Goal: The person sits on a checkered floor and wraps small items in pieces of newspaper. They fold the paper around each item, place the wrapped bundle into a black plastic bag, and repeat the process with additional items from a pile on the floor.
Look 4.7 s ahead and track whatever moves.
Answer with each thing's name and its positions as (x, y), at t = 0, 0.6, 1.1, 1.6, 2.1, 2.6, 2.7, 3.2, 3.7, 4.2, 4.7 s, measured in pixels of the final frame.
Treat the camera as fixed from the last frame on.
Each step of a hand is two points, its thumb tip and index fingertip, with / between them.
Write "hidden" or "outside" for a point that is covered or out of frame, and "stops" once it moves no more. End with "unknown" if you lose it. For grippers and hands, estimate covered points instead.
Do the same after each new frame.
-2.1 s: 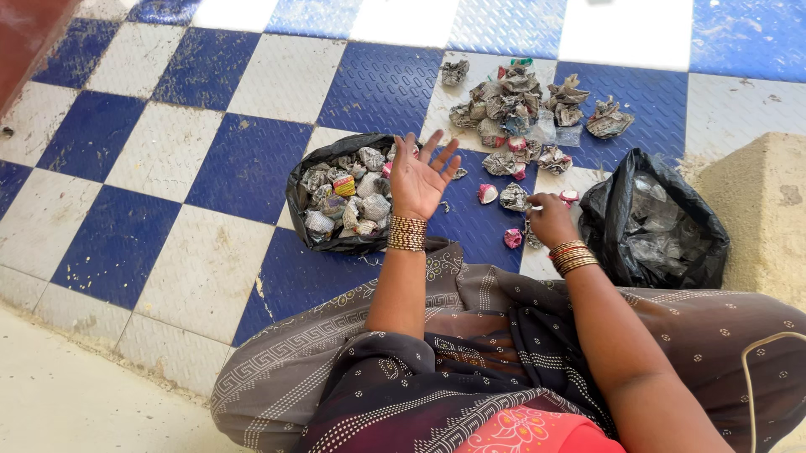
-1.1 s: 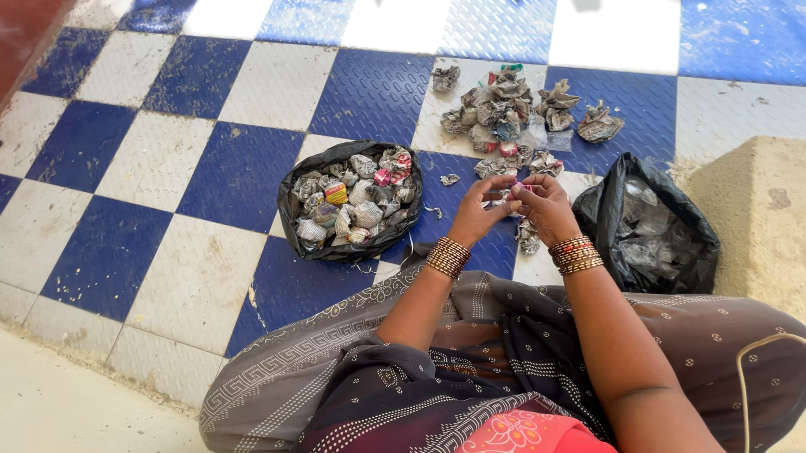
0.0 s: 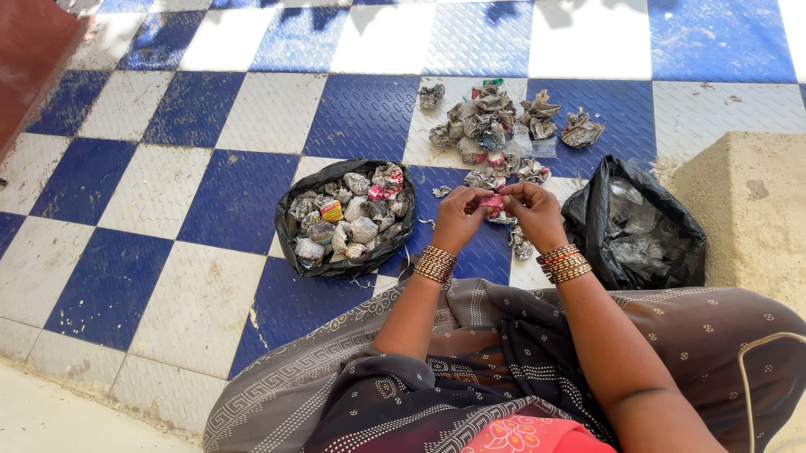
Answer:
pink and white paper cup: (494, 203) (483, 203) (489, 201) (486, 200) (480, 199) (480, 193) (479, 191) (481, 186) (491, 189) (493, 184) (505, 187)
left hand: (493, 207)/(492, 194) (478, 189)/(473, 199) (482, 192)/(488, 190) (479, 189)/(484, 193) (473, 188)/(477, 181) (465, 186)/(472, 180) (463, 186)/(469, 178) (484, 194)/(475, 173) (485, 195)/(477, 172) (488, 193)/(487, 167) (503, 205)/(499, 170)
right hand: (504, 199)/(503, 194) (495, 206)/(488, 193) (500, 202)/(496, 189) (502, 206)/(500, 203) (488, 212)/(489, 204) (485, 211)/(484, 204) (487, 211)/(487, 203) (493, 201)/(493, 194) (505, 191)/(489, 191) (494, 196)/(486, 189) (511, 191)/(507, 188)

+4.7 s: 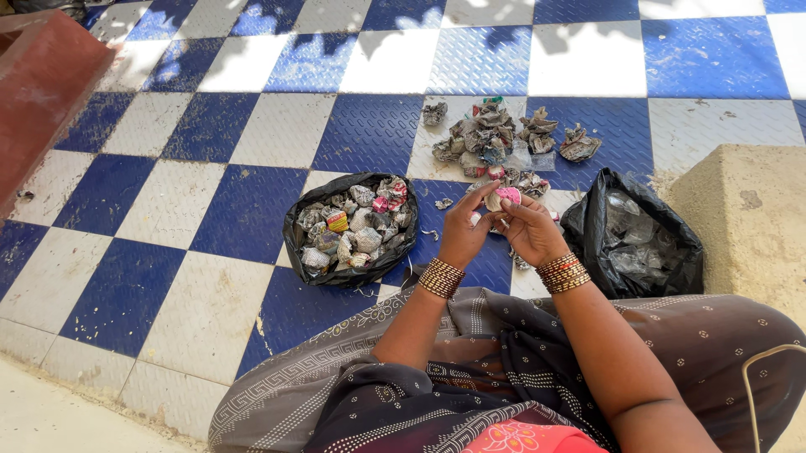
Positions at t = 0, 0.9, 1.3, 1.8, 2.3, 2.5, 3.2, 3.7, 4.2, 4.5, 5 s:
pink and white paper cup: (504, 199) (479, 200) (467, 208) (468, 210) (473, 206) (477, 208) (472, 216) (459, 201) (495, 201) (487, 199) (480, 200)
left hand: (501, 214)/(496, 180) (467, 192)/(478, 176) (446, 196)/(469, 191) (445, 193)/(472, 193) (455, 190)/(478, 187) (459, 193)/(480, 188) (455, 195)/(476, 198) (440, 185)/(462, 178) (473, 198)/(485, 188) (478, 201)/(479, 187) (476, 201)/(471, 190)
right hand: (509, 201)/(505, 199) (477, 222)/(470, 199) (464, 233)/(456, 204) (471, 234)/(462, 217) (480, 227)/(467, 213) (481, 225)/(477, 219) (471, 230)/(471, 225) (484, 218)/(488, 194) (488, 215)/(495, 179) (485, 222)/(499, 172) (485, 215)/(486, 189)

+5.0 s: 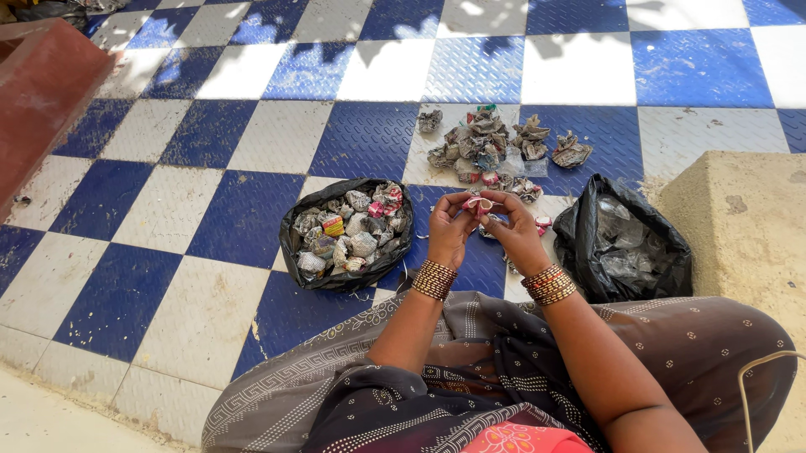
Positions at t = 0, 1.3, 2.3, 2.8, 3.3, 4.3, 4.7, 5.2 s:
pink and white paper cup: (477, 205) (479, 206) (490, 212) (492, 220) (452, 201) (333, 264) stops
newspaper piece with orange print: (518, 251) (518, 251) (518, 251) (518, 251) (518, 251) (518, 251) (518, 251) (520, 217)
left hand: (473, 206)/(468, 196) (476, 206)/(475, 194) (494, 210)/(488, 206) (492, 217)/(488, 211) (454, 200)/(458, 193) (322, 222)/(312, 221) (385, 189)/(379, 187) (433, 200)/(427, 197)
right hand: (482, 220)/(483, 194) (490, 212)/(483, 198) (494, 214)/(494, 206) (498, 212)/(500, 210) (488, 223)/(489, 209) (531, 193)/(530, 186) (538, 209)/(538, 203) (529, 216)/(531, 214)

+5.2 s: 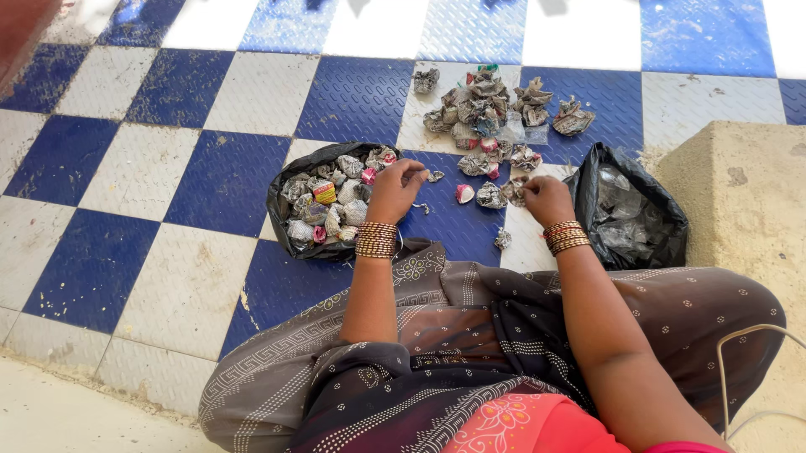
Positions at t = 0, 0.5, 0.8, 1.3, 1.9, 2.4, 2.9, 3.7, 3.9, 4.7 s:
newspaper piece with orange print: (515, 191) (490, 177) (496, 176) (492, 186) (526, 174) (547, 188) (497, 191) (493, 177) (503, 187) (479, 199)
left hand: (427, 173)/(421, 170) (478, 181)/(465, 178) (484, 194)/(470, 176) (489, 206)/(490, 174) (498, 208)/(489, 198) (515, 241)/(519, 182) (503, 215)/(495, 163) (481, 190)/(475, 153) (494, 199)/(488, 156) (464, 185)/(472, 175)
right hand: (524, 190)/(527, 188) (490, 197)/(494, 158) (498, 193)/(508, 152) (500, 186)/(500, 180) (570, 153)/(570, 151) (603, 145)/(606, 143) (516, 179)/(522, 173) (512, 175)/(508, 163) (501, 186)/(504, 164) (490, 200)/(483, 184)

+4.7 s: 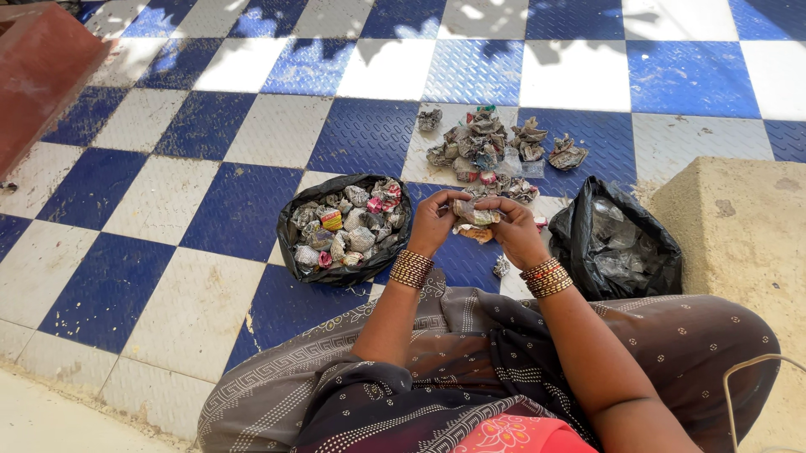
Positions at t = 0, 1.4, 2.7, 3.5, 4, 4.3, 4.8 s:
newspaper piece with orange print: (475, 218) (494, 203) (477, 208) (497, 204) (479, 205) (492, 202) (482, 207)
left hand: (461, 206)/(469, 197) (484, 213)/(481, 204) (477, 215)/(475, 202) (493, 217)/(491, 206) (474, 209)/(473, 197) stops
right hand: (485, 220)/(478, 204) (497, 205)/(499, 199) (491, 212)/(487, 206) (502, 205)/(508, 194) (482, 212)/(484, 200) (498, 206)/(500, 195) (483, 212)/(482, 199)

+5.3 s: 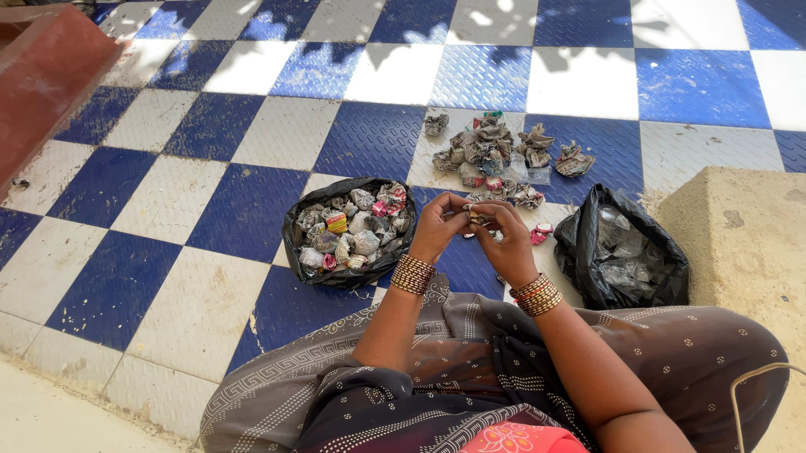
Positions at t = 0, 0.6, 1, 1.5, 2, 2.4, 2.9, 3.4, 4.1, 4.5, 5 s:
newspaper piece with orange print: (476, 215) (492, 221) (475, 213) (496, 208) (487, 217) (478, 212) (486, 214) (486, 214) (481, 223) (341, 206) hidden
left hand: (467, 212)/(469, 205) (489, 222)/(485, 215) (470, 211)/(473, 203) (487, 218)/(491, 204) (492, 227)/(482, 213) (483, 215)/(473, 205) (485, 217)/(486, 206) (482, 217)/(482, 209) (479, 216)/(478, 215) (343, 204)/(340, 205) (309, 224)/(297, 214)
right hand: (474, 227)/(475, 208) (492, 221)/(493, 215) (478, 226)/(477, 207) (499, 212)/(502, 200) (495, 219)/(492, 213) (480, 228)/(480, 203) (489, 222)/(488, 205) (488, 222)/(489, 207) (485, 226)/(484, 212) (479, 234)/(475, 223) (508, 208)/(506, 201)

